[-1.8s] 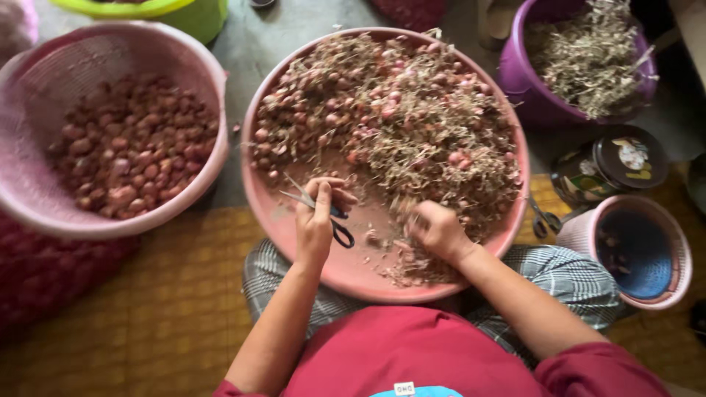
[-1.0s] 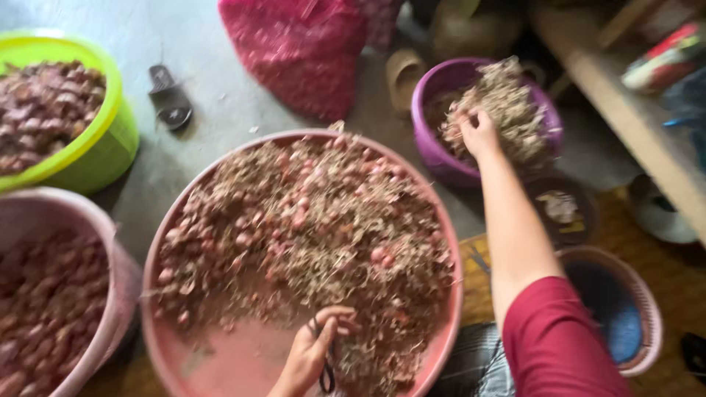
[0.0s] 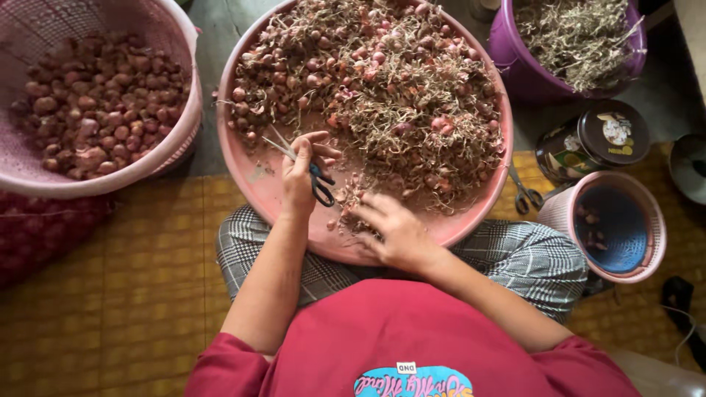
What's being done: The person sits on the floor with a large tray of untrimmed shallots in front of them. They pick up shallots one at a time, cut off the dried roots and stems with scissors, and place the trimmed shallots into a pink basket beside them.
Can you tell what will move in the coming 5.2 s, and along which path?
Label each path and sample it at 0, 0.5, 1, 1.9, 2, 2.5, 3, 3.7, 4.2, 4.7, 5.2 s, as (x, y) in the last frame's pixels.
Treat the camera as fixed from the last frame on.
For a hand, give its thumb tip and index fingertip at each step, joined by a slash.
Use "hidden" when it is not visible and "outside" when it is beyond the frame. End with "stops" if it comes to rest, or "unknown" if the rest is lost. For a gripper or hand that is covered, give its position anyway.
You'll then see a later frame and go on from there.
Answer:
blue-handled scissors: (309, 171) (322, 174) (355, 192) (397, 193) (391, 195) (401, 197) (365, 172) (282, 161) (303, 174) (306, 173) (313, 178)
handful of shallot skins and trimmings: (359, 212) (374, 225) (374, 225) (374, 225) (374, 225) (374, 225) (374, 225) (330, 215) (467, 98) hidden hidden
tangled bunch of untrimmed shallots: (419, 121) (419, 121) (419, 121) (419, 121) (419, 121) (419, 121) (419, 121) (419, 121) (419, 121) (419, 121) (366, 122)
small shallot: hidden hidden (366, 166) (353, 158) (364, 164) (368, 174) hidden hidden hidden hidden hidden
left hand: (305, 138)/(325, 133) (328, 145)/(342, 143) (358, 152)/(372, 150) (356, 154)/(352, 150) (366, 161)/(361, 156) (367, 166)/(362, 161) (366, 157)/(368, 143) (277, 148)/(285, 141) (303, 159)/(311, 153) (307, 160)/(313, 155) (308, 156)/(315, 152)
right hand: (362, 232)/(356, 200) (414, 196)/(405, 185) (375, 181)/(374, 166) (388, 215)/(393, 196) (382, 213)/(389, 196) (388, 210)/(394, 196) (369, 194)/(377, 166) (342, 244)/(316, 218) (450, 117)/(450, 127) (447, 99)/(473, 71) (381, 131)/(393, 73)

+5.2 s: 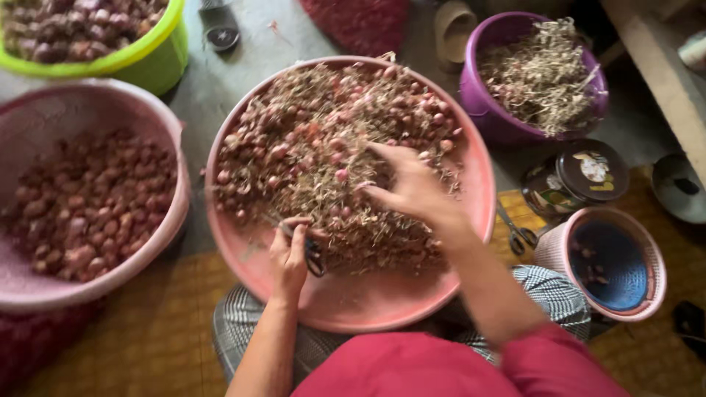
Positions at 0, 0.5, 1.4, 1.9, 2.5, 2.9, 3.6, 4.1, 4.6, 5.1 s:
blue-handled scissors: (306, 248) (311, 249) (366, 265) (445, 219) (421, 233) (409, 251) (421, 238) (408, 248) (415, 241) (414, 237)
tangled bunch of untrimmed shallots: (353, 187) (324, 164) (326, 157) stops
small red shallot: hidden hidden hidden (354, 223) (403, 246) (374, 230) hidden hidden hidden hidden
small red shallot: hidden hidden hidden hidden hidden hidden (368, 200) (388, 234) (383, 231) (394, 240)
left hand: (299, 227)/(306, 221) (306, 225)/(312, 220) (366, 238)/(363, 239) (363, 221)/(355, 220) (404, 250)/(397, 239) (383, 232)/(371, 223) (379, 203)/(377, 198) (394, 235)/(388, 225) (391, 230)/(387, 223) (395, 234)/(390, 228)
right hand: (368, 197)/(373, 142) (329, 186)/(345, 145) (375, 273)/(367, 247) (431, 213)/(426, 207) (401, 241)/(409, 219) (399, 270)/(410, 249) (401, 246)/(409, 230) (392, 264)/(404, 249) (397, 262)/(405, 237) (401, 247)/(411, 226)

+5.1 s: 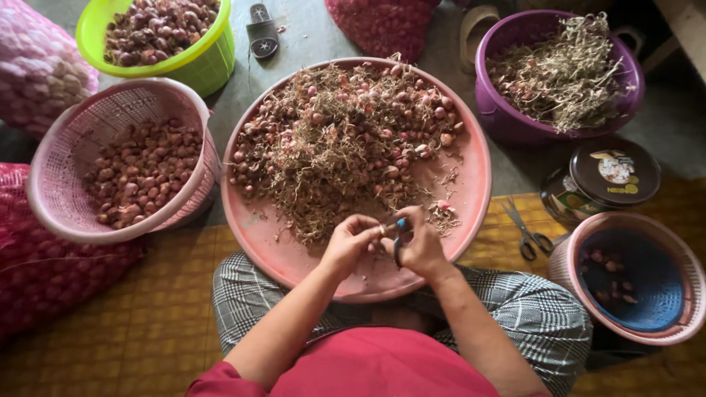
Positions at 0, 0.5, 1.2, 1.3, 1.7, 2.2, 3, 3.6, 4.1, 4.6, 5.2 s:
blue-handled scissors: (398, 228) (398, 241) (417, 220) (421, 218) (415, 219) (404, 224) (399, 238) (434, 214) (434, 212) (414, 211) (395, 225)
small red shallot: hidden hidden (378, 178) (377, 178) (391, 228) (384, 224) (373, 222) hidden hidden hidden hidden
left hand: (381, 224)/(380, 220) (378, 225)/(375, 219) (377, 182)/(385, 172) (386, 183)/(386, 176) (396, 220)/(393, 222) (382, 213)/(379, 210) (376, 214)/(373, 208) (391, 211)/(388, 205) (392, 215)/(385, 211) (409, 212)/(407, 207) (401, 216)/(400, 212)
right hand: (385, 237)/(396, 218) (385, 254)/(399, 240) (394, 223)/(407, 214) (395, 220)/(409, 205) (391, 226)/(401, 206) (388, 227)/(398, 206) (381, 254)/(400, 241) (411, 211)/(420, 205) (410, 210)/(421, 200) (393, 224)/(398, 195) (398, 223)/(388, 201)

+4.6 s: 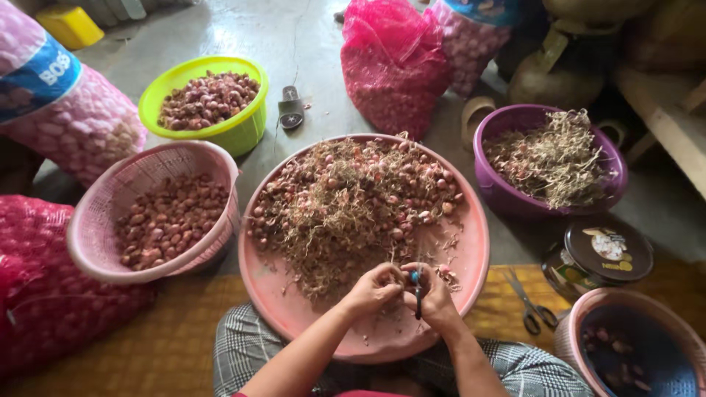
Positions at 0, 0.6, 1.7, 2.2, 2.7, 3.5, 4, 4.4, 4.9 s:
blue-handled scissors: (417, 279) (399, 292) (407, 307) (421, 289) (432, 282) stops
small red shallot: (399, 280) (389, 291) (382, 290) (378, 304) hidden hidden hidden hidden hidden
handful of trimmed shallots: hidden hidden hidden hidden hidden (355, 272) (303, 269) hidden hidden
round pink shallot: hidden hidden hidden hidden hidden hidden (308, 280) (385, 318) (385, 318)
left hand: (413, 279)/(410, 274) (405, 283)/(404, 279) (391, 286)/(390, 281) (381, 286)/(390, 264) (371, 260)/(376, 250) (334, 244)/(365, 249) (270, 236)/(307, 231) (297, 225)/(302, 210) (301, 276)/(299, 266)
right hand: (397, 290)/(403, 261) (401, 289)/(392, 267) (393, 323)/(408, 311) (394, 296)/(412, 283) (406, 281)/(423, 273) (410, 277)/(420, 270) (410, 277)/(420, 272) (409, 282)/(422, 276) (408, 283)/(421, 277)

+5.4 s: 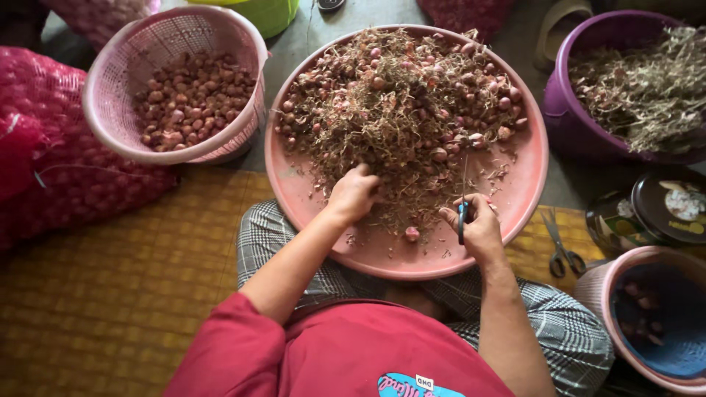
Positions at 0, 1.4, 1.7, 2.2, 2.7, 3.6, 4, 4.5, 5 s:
blue-handled scissors: (462, 210) (425, 227) (438, 224) (449, 216) (448, 209) (427, 224) (441, 215) stops
small red shallot: (370, 176) (406, 204) (394, 209) hidden hidden hidden hidden hidden hidden
small red shallot: hidden hidden hidden (378, 183) (393, 178) (407, 200) (403, 203) (216, 45) hidden
left hand: (376, 193)/(380, 183) (403, 194)/(408, 189) (401, 195)/(402, 200) (387, 193)/(387, 189) (411, 180)/(408, 174) (411, 194)/(410, 193) (400, 198)/(406, 196) (242, 73)/(200, 63) (364, 181)/(360, 173)
right hand: (435, 207)/(452, 201) (406, 236)/(418, 230) (414, 231)/(430, 223) (425, 218)/(437, 211) (421, 214)/(438, 199) (406, 235)/(426, 226) (419, 219)/(428, 212) (422, 211)/(430, 207) (424, 217)/(433, 213)

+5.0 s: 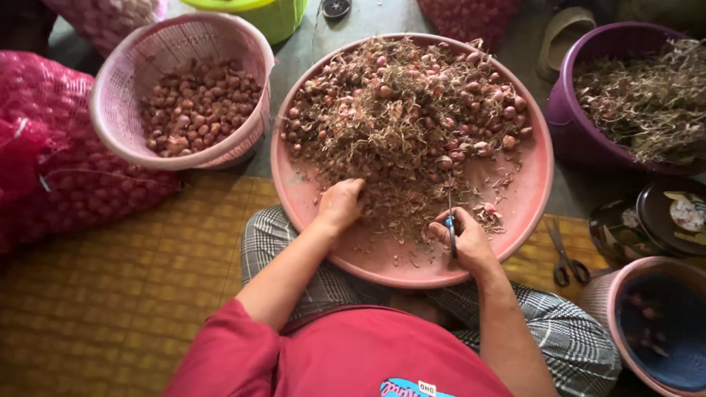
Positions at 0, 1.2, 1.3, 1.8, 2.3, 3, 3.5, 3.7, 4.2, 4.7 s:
blue-handled scissors: (450, 223) (444, 224) (444, 224) (438, 221) (445, 218) (418, 240) (414, 244) (424, 242) (435, 228) (445, 224)
small shallot with dry stem: hidden hidden hidden (364, 237) (371, 233) (370, 205) (387, 225) (381, 225) hidden hidden
small shallot with dry stem: hidden hidden hidden hidden hidden hidden hidden hidden (390, 228) (375, 209)
left hand: (369, 189)/(365, 181) (366, 191)/(370, 187) (368, 186)/(377, 182) (377, 190)/(378, 184) (378, 236)/(374, 226) (380, 203)/(379, 194) (394, 221)/(393, 214) (391, 217)/(385, 213) (391, 232)/(390, 227) (389, 215)/(385, 211)
right hand: (428, 225)/(437, 221) (423, 232)/(430, 223) (422, 232)/(430, 223) (414, 229)/(425, 211) (419, 230)/(430, 210) (403, 258)/(420, 240) (399, 260)/(416, 247) (405, 253)/(424, 243) (413, 242)/(429, 224) (422, 228)/(434, 212)

